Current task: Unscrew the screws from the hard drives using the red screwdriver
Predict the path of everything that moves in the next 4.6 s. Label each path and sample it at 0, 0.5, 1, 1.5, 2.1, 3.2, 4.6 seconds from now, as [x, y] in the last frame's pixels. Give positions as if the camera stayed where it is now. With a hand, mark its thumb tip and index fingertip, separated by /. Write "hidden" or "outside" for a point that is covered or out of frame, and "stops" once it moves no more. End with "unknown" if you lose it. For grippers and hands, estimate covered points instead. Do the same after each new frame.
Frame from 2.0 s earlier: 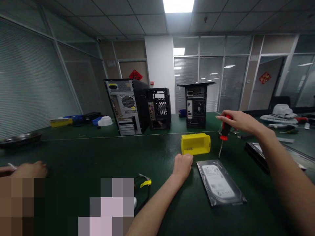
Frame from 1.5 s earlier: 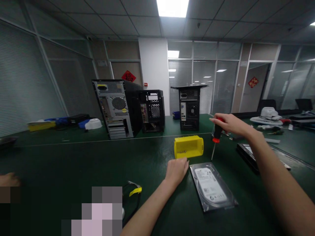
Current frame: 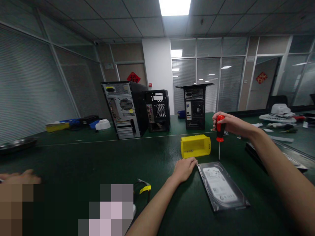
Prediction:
red and black screwdriver: [220, 138] [210, 132] [203, 139] stops
right hand: [218, 122]/[214, 120] [214, 113]/[214, 109] [202, 121]/[203, 118] [202, 122]/[201, 119] [199, 125]/[198, 120] [199, 123]/[198, 121] [204, 120]/[197, 116]

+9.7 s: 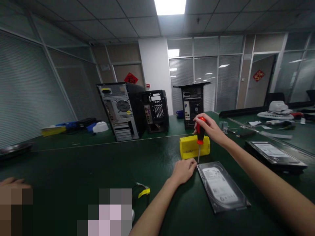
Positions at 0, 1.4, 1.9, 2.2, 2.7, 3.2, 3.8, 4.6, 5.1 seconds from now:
red and black screwdriver: [200, 141] [199, 142] [199, 142] [200, 143] [199, 143] [199, 144] [200, 143] [254, 114] [237, 162]
left hand: [196, 163]/[196, 166] [197, 163]/[196, 166] [197, 164]/[196, 165] [197, 164]/[197, 166] [196, 164]/[197, 166] [197, 164]/[196, 169] [197, 164]/[196, 168] [196, 163]/[194, 166] [187, 162]/[186, 165]
right hand: [199, 121]/[196, 120] [198, 124]/[196, 121] [199, 123]/[194, 120] [197, 125]/[197, 123] [201, 122]/[195, 118] [197, 125]/[197, 119] [197, 124]/[197, 122] [259, 87]/[253, 94] [219, 146]/[222, 146]

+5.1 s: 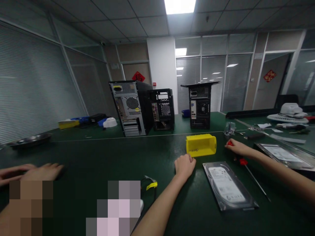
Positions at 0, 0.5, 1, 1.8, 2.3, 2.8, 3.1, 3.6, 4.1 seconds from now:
red and black screwdriver: [244, 163] [240, 173] stops
left hand: [192, 159]/[190, 163] [193, 161]/[191, 164] [193, 160]/[191, 163] [194, 160]/[191, 163] [195, 160]/[192, 163] [199, 161]/[196, 165] [206, 163]/[200, 170] stops
right hand: [225, 146]/[228, 146] [217, 152]/[216, 150] [198, 149]/[196, 149] [201, 149]/[200, 149] [202, 149]/[200, 149] [210, 174]/[210, 176] [208, 178]/[207, 179] [210, 177]/[208, 178] [213, 179]/[211, 181]

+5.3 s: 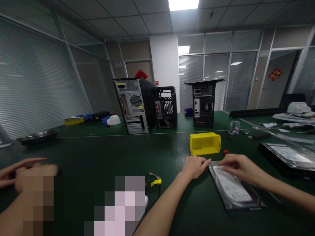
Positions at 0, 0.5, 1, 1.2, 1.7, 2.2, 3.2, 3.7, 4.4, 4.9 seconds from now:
red and black screwdriver: [247, 172] [245, 170] [236, 139] [224, 140] [217, 148] stops
left hand: [211, 161]/[206, 167] [210, 180]/[214, 169] [213, 182]/[218, 175] [213, 180]/[216, 175] [213, 180]/[215, 174] [213, 179]/[215, 173] [213, 175]/[214, 173] [212, 175]/[214, 173] [213, 174]/[213, 172] [213, 172]/[214, 172]
right hand: [224, 166]/[220, 166] [232, 160]/[230, 150] [234, 126]/[231, 113] [223, 127]/[223, 104] [215, 141]/[214, 115] [215, 141]/[213, 115] [215, 141]/[213, 115] [215, 141]/[214, 115] [213, 140]/[218, 119] [212, 127]/[215, 123]

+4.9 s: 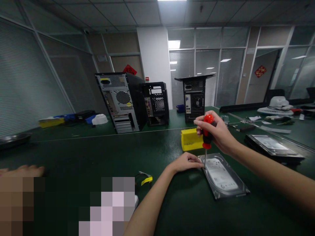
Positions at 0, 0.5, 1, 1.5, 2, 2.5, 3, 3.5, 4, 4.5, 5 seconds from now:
left hand: [204, 168]/[204, 167] [204, 166]/[198, 172] [205, 167]/[195, 171] [203, 164]/[197, 171] [204, 166]/[201, 170] stops
right hand: [201, 124]/[204, 120] [206, 117]/[207, 118] [208, 116]/[202, 118] [209, 115]/[202, 119] [201, 118]/[201, 120] [199, 120]/[200, 123] [204, 116]/[201, 121] [209, 115]/[200, 119] [209, 116]/[201, 119] [208, 117]/[202, 118] [204, 118]/[201, 118]

